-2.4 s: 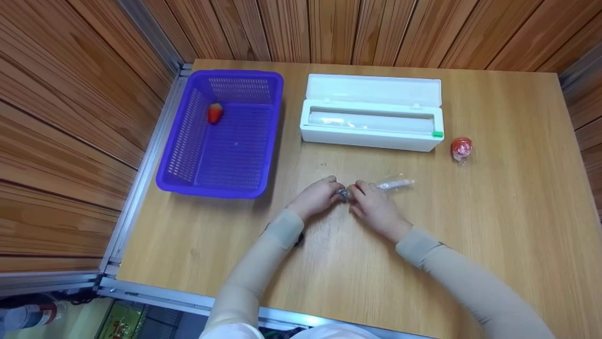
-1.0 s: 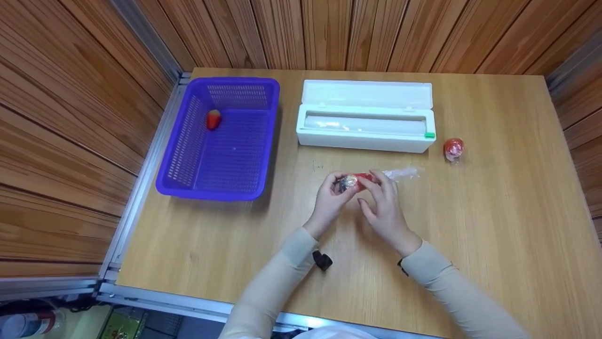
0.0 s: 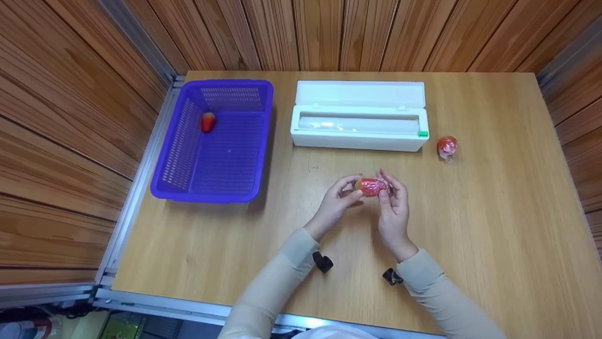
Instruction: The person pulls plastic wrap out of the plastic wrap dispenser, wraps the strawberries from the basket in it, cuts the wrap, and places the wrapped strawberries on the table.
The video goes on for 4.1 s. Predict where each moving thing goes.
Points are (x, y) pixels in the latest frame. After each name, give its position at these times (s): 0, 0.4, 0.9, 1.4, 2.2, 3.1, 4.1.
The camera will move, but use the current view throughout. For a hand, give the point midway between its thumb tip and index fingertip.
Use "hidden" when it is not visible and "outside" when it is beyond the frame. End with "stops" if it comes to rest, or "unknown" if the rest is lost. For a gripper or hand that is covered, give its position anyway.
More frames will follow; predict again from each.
plastic-wrapped red strawberry: (371, 186) (384, 187) (415, 190) (463, 180) (467, 166) (468, 162) (465, 161)
left hand: (367, 184) (383, 178) (415, 178) (459, 180) (469, 170) (456, 175) (378, 153)
right hand: (387, 183) (399, 193) (425, 188) (472, 177) (475, 162) (480, 155) (424, 140)

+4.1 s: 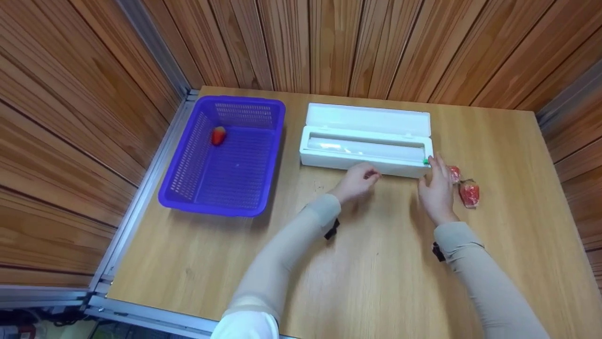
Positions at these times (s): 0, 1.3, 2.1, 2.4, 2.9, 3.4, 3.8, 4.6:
clear plastic wrap sheet: hidden (367, 153) (366, 153) (367, 150) (369, 146) (370, 141) (371, 135) (373, 126)
left hand: (384, 177) (330, 153) (329, 146) (329, 142) (323, 135) (323, 123) (329, 115) (326, 102)
right hand: (430, 167) (413, 163) (413, 156) (415, 156) (421, 145) (429, 134) (434, 126) (444, 108)

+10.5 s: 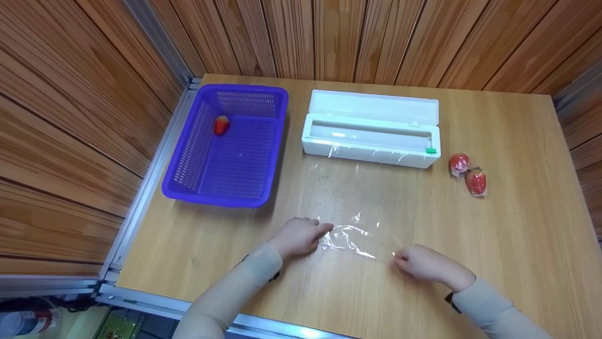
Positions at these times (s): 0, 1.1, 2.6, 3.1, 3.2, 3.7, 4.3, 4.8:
red strawberry with yellowish top: (221, 125) (221, 125) hidden hidden hidden (236, 132) (236, 128) hidden
left hand: (331, 232) (286, 220) (242, 124) (236, 125) (234, 125) (238, 134) (240, 127) unknown
right hand: (396, 261) (383, 245) stops

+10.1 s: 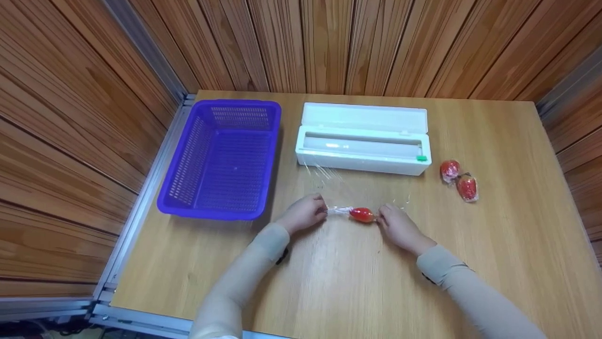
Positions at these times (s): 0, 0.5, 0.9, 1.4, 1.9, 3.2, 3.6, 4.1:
red strawberry with yellowish top: (362, 215) (361, 215) (360, 214) (359, 212) (360, 209) (360, 205) (361, 195) (360, 194)
left hand: (331, 214) (319, 204) (321, 210) (321, 203) (321, 203) (321, 202) (323, 194) (322, 188)
right hand: (379, 219) (380, 219) (379, 218) (381, 217) (380, 209) (388, 211) (391, 198) (385, 194)

